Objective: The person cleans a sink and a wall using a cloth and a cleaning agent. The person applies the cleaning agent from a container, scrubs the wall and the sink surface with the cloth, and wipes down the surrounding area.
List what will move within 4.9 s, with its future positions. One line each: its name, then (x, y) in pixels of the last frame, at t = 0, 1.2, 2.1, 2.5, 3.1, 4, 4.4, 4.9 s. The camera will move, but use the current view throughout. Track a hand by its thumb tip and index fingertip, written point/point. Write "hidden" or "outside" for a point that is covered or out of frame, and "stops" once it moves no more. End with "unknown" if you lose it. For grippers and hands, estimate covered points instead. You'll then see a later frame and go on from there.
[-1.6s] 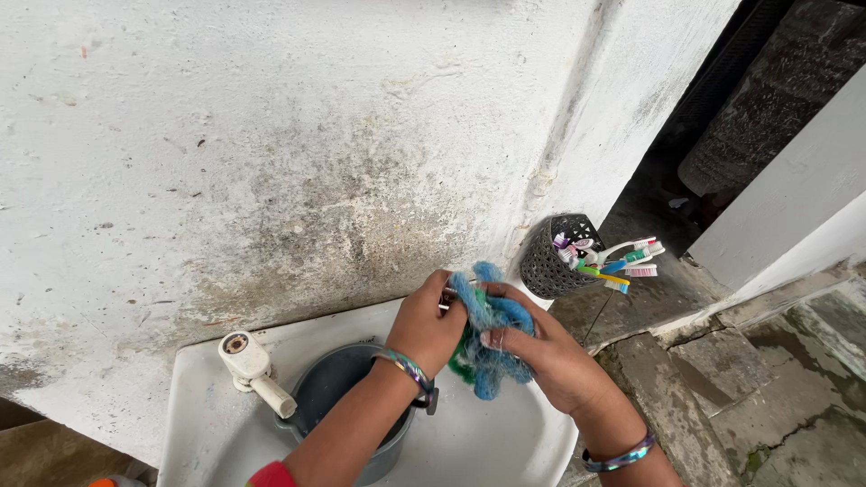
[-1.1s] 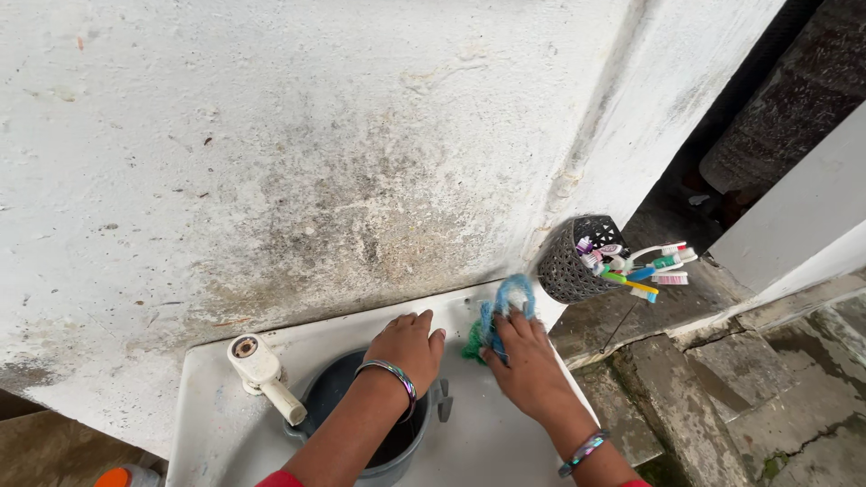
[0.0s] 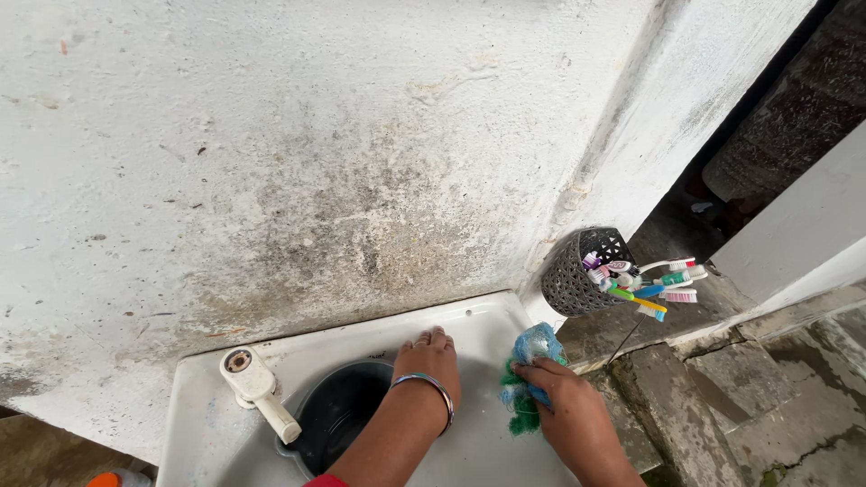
blue and green scrubbing cloth: (529, 373) (525, 348) (475, 311) (524, 341) (495, 355) (484, 342) (495, 338) (491, 334)
left hand: (446, 372)/(445, 334) (443, 374)/(445, 330) (425, 363)/(422, 352) (418, 363)/(417, 346) (415, 355)/(419, 346) (393, 352)/(401, 312) (393, 351)/(400, 311) (389, 357)/(396, 311)
right hand: (539, 397)/(513, 362) (533, 363)/(514, 338) (492, 323)/(472, 297) (517, 362)/(524, 343) (507, 380)/(485, 354) (504, 357)/(480, 335) (509, 352)/(490, 326) (508, 344)/(485, 321)

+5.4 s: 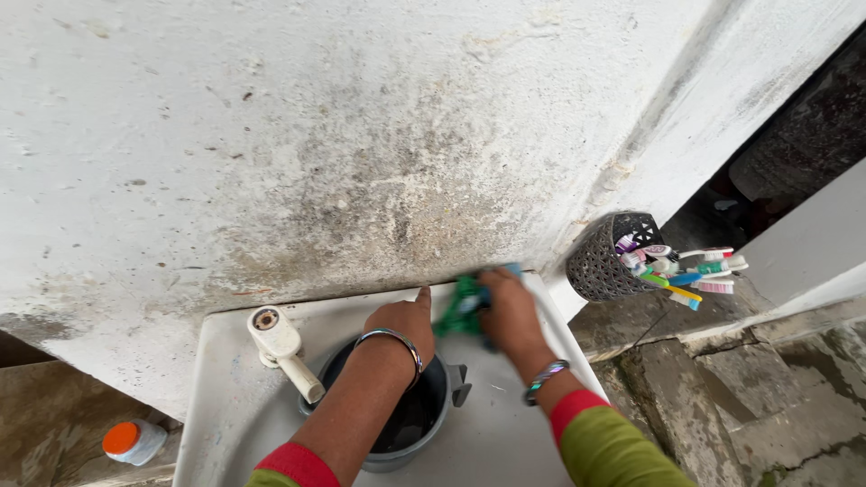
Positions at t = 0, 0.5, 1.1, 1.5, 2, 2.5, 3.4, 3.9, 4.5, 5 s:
blue and green scrubbing cloth: (470, 303) (446, 306) (469, 288) (469, 292) (540, 359) (555, 401) (532, 338) (533, 339) (524, 312) (524, 305)
left hand: (410, 330)/(419, 286) (410, 329)/(418, 286) (398, 326)/(416, 284) (396, 328)/(412, 288) (480, 349)/(491, 314) (473, 355)/(478, 330) (471, 351)/(483, 327) (526, 388)/(516, 294) (522, 312)/(511, 282) (536, 317)/(529, 278)
right hand: (488, 310)/(480, 279) (463, 317)/(454, 277) (463, 310)/(466, 292) (474, 302)/(471, 280) (539, 378)/(535, 352) (556, 421)/(551, 389) (534, 350)/(526, 325) (527, 330)/(524, 319) (572, 300)/(565, 273) (538, 302)/(545, 267)

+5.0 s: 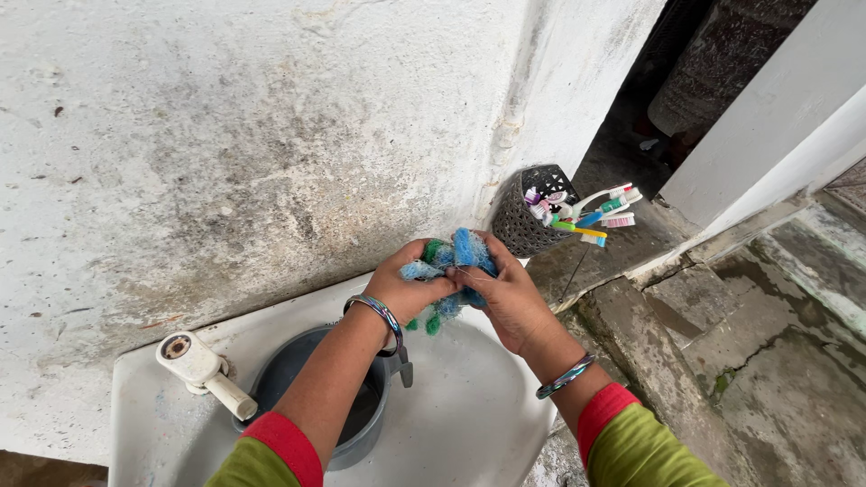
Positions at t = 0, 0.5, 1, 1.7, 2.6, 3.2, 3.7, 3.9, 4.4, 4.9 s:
blue and green scrubbing cloth: (448, 275) (445, 286) (459, 291) (484, 337) (516, 401) outside (463, 462) (487, 432) (488, 425) (500, 410)
left hand: (460, 283)/(449, 250) (435, 316)/(432, 274) (440, 330)/(446, 271) (434, 348)/(430, 299) (475, 421)/(479, 369) outside outside outside outside outside
right hand: (455, 267)/(460, 234) (467, 301)/(437, 249) (463, 288)/(447, 267) (496, 346)/(477, 317) (517, 428)/(510, 375) outside/(458, 462) outside/(480, 448) (484, 445)/(506, 411) (481, 434)/(509, 421) (494, 421)/(524, 406)

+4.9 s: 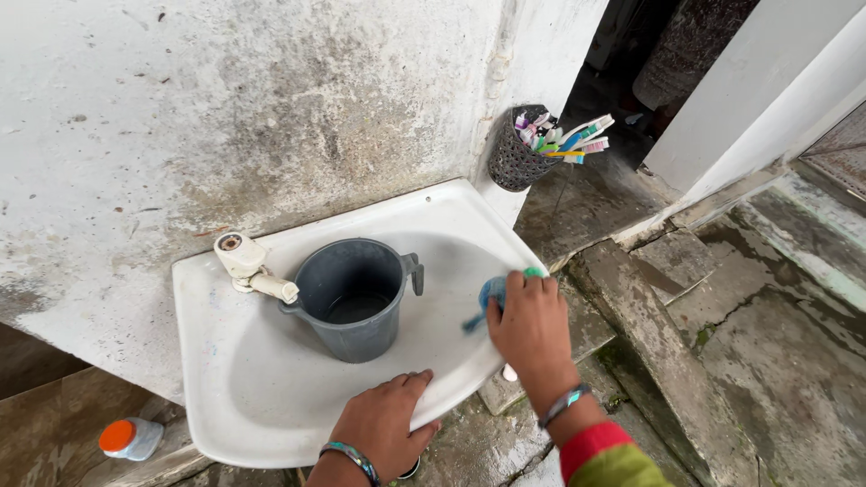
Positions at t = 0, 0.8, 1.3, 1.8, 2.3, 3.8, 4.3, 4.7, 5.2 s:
blue and green scrubbing cloth: (498, 295) (466, 363) (422, 399) (381, 431) (393, 431) (526, 239) (474, 204) (484, 217) (501, 229)
left hand: (432, 427)/(424, 377) (367, 468)/(339, 357) (351, 480)/(293, 351) (344, 478)/(300, 351) (354, 471)/(323, 358) (509, 353)/(514, 304) (514, 342)/(512, 300) (512, 344)/(508, 297) (510, 350)/(514, 293)
right hand: (493, 303)/(518, 291) (465, 381)/(465, 345) (426, 430)/(403, 392) (402, 460)/(371, 410) (422, 444)/(387, 409) (528, 249)/(529, 240) (477, 215)/(487, 197) (486, 228)/(495, 208) (501, 240)/(504, 224)

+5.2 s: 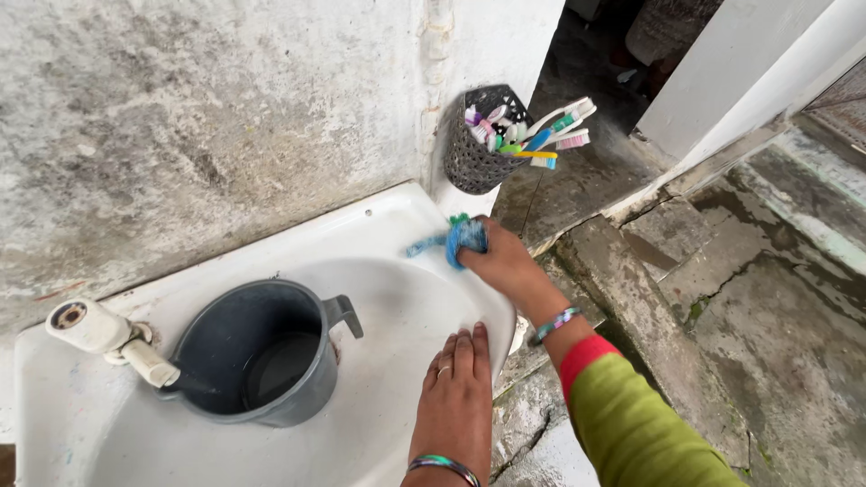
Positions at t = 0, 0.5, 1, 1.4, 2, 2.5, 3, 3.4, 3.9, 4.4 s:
blue and green scrubbing cloth: (461, 239) (486, 277) (504, 312) (509, 342) (486, 369) (498, 403) (485, 392) (404, 474) (415, 460) outside
left hand: (471, 397)/(474, 325) (462, 400)/(469, 326) (465, 382)/(468, 325) (450, 470)/(438, 382) outside/(404, 404) outside/(368, 445) outside/(302, 461) outside/(299, 465) outside/(313, 460) outside
right hand: (460, 254)/(466, 231) (477, 290)/(481, 273) (493, 323)/(533, 306) (494, 354)/(534, 344) (462, 387)/(510, 371) (476, 409)/(523, 408) (458, 405)/(499, 401) (380, 473)/(437, 472) (394, 473)/(453, 458) outside/(392, 474)

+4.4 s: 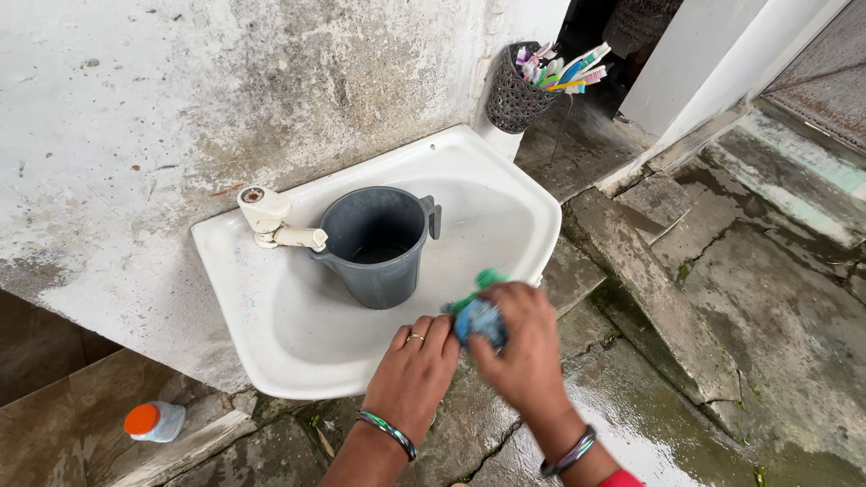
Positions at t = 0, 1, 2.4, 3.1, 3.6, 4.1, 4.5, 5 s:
blue and green scrubbing cloth: (478, 315) (365, 384) (213, 373) (177, 329) (151, 291) (249, 337) (213, 258) (215, 273)
left hand: (437, 366)/(451, 333) (328, 395)/(333, 357) (121, 421)/(174, 369) (114, 370)/(165, 338) (99, 330)/(160, 303) (163, 328)/(214, 300) (176, 327)/(223, 299) (169, 347)/(226, 309)
right hand: (488, 334)/(491, 302) (370, 408)/(376, 368) (227, 419)/(193, 378) (190, 331)/(199, 323) (159, 292)/(157, 275) (260, 360)/(258, 326) (225, 261)/(218, 244) (235, 285)/(217, 256)

